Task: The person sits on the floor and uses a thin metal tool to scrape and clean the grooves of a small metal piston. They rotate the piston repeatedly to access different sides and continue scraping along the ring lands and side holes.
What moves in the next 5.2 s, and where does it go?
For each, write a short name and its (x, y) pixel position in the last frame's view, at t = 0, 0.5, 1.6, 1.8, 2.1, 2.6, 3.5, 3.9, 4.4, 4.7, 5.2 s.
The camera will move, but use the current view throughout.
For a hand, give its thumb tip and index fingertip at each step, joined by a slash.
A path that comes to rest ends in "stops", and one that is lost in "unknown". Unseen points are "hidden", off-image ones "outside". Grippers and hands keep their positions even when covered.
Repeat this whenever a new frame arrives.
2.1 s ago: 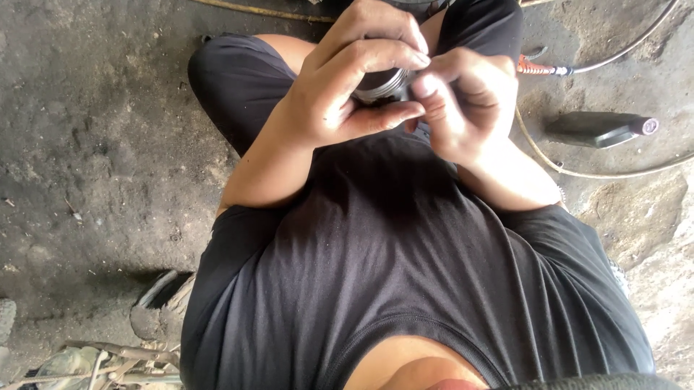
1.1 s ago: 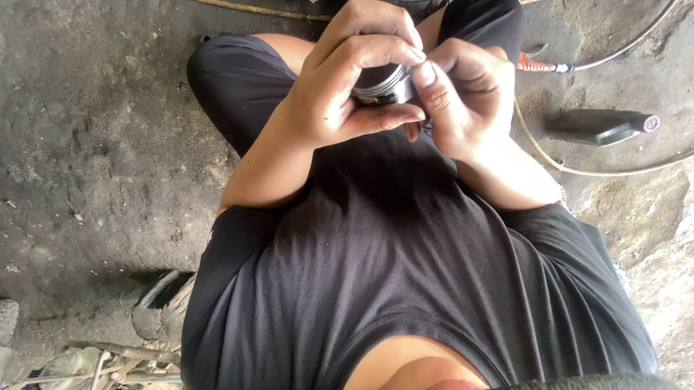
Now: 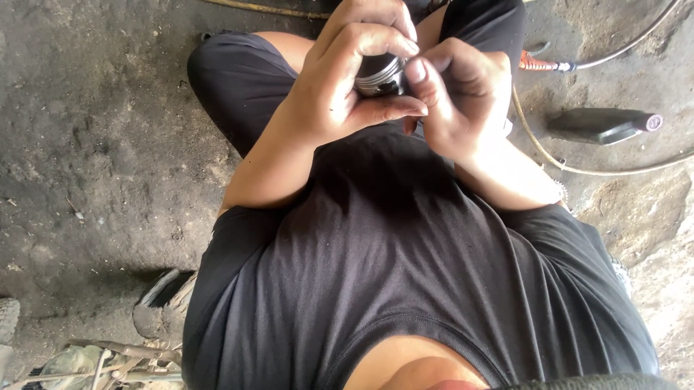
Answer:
small grooved metal piston: (380, 74) (380, 68) (381, 63) (381, 64) (379, 62) (380, 63) (376, 10) outside outside (367, 2) (367, 4)
left hand: (422, 110)/(406, 49) (425, 125)/(398, 39) (428, 130)/(397, 29) (424, 134)/(397, 29) (426, 134)/(392, 26) (429, 145)/(392, 26) (404, 57)/(378, 9) (407, 23)/outside (393, 18)/outside (388, 20)/outside (386, 24)/outside
right hand: (411, 62)/(418, 94) (407, 60)/(416, 83) (404, 60)/(417, 86) (404, 59)/(415, 84) (404, 58)/(416, 83) (410, 52)/(418, 79) outside/(425, 36) outside/(417, 6) outside/(425, 26) outside/(421, 30) outside/(418, 30)

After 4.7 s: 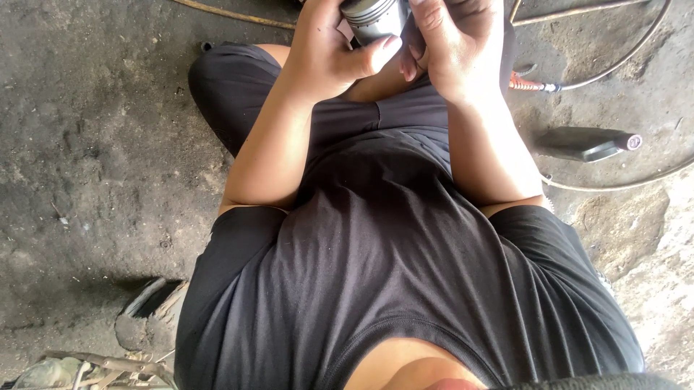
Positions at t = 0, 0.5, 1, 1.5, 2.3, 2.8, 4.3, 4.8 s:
small grooved metal piston: (375, 17) (374, 20) (368, 20) (369, 20) (369, 24) (370, 26) (367, 33) (367, 32)
left hand: (394, 35)/(381, 6) (392, 39)/(377, 10) (388, 40)/(370, 19) (395, 38)/(379, 19) (400, 43)/(386, 10) (399, 45)/(385, 10) (395, 55)/(395, 24) (390, 55)/(387, 24)
right hand: outside/(425, 46) outside/(422, 46) outside/(413, 55) outside/(416, 54) (404, 6)/(416, 54) (404, 9)/(416, 57) (405, 12)/(417, 60) (408, 16)/(420, 61)

